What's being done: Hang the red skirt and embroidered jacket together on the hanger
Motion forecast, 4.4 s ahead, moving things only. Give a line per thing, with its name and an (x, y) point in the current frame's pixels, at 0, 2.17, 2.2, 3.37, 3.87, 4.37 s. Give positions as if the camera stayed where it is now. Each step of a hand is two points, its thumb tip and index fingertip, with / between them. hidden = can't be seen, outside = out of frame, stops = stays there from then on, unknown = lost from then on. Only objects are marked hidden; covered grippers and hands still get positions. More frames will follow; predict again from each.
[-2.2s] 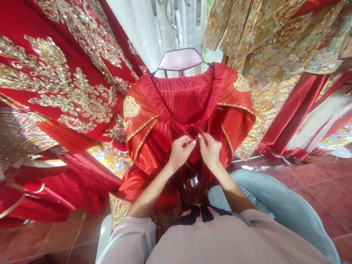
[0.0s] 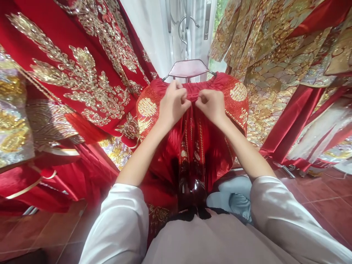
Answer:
red jacket with gold phoenix embroidery: (159, 205) (140, 209) (137, 210) (122, 181) (137, 149) (139, 127)
left hand: (184, 101)/(183, 103) (104, 198)/(103, 195) (99, 198)/(98, 196) unknown
right hand: (202, 99)/(200, 102) (138, 147)/(139, 148) (137, 152)/(137, 151) (137, 132)/(137, 130) (146, 96)/(147, 94) (155, 74)/(154, 71)

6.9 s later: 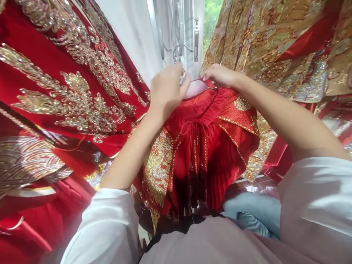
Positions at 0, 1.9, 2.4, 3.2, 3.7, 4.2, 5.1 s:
red jacket with gold phoenix embroidery: (159, 158) (227, 87) (212, 112) (201, 140) (188, 143) (192, 146) (189, 139)
left hand: (191, 77)/(189, 81) (228, 75)/(220, 75) (230, 110)/(244, 105) unknown
right hand: (197, 84)/(202, 90) (290, 67)/(281, 78) (289, 81)/(284, 90) (213, 102)/(216, 96) (219, 102)/(215, 105) (226, 110)/(236, 109) (238, 108)/(235, 107)

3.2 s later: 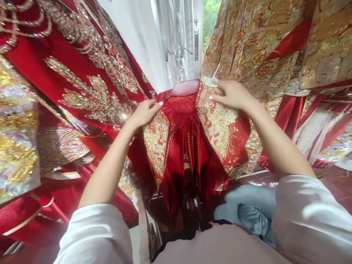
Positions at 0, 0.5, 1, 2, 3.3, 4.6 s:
red jacket with gold phoenix embroidery: (201, 132) (190, 134) (193, 138) (190, 132) (189, 130) (188, 127)
right hand: (210, 98)/(214, 93) (217, 98)/(214, 101) (223, 105)/(233, 105) (234, 103)/(232, 103) (224, 167)/(218, 157) (211, 193)/(211, 189)

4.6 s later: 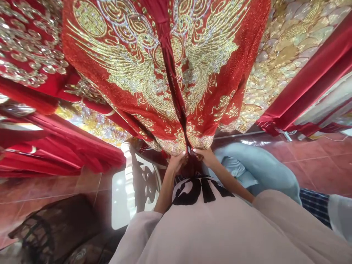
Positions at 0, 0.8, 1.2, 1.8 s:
left hand: (187, 152)/(184, 150) (184, 146)/(178, 140) (184, 145)/(177, 141) (185, 148)/(181, 144)

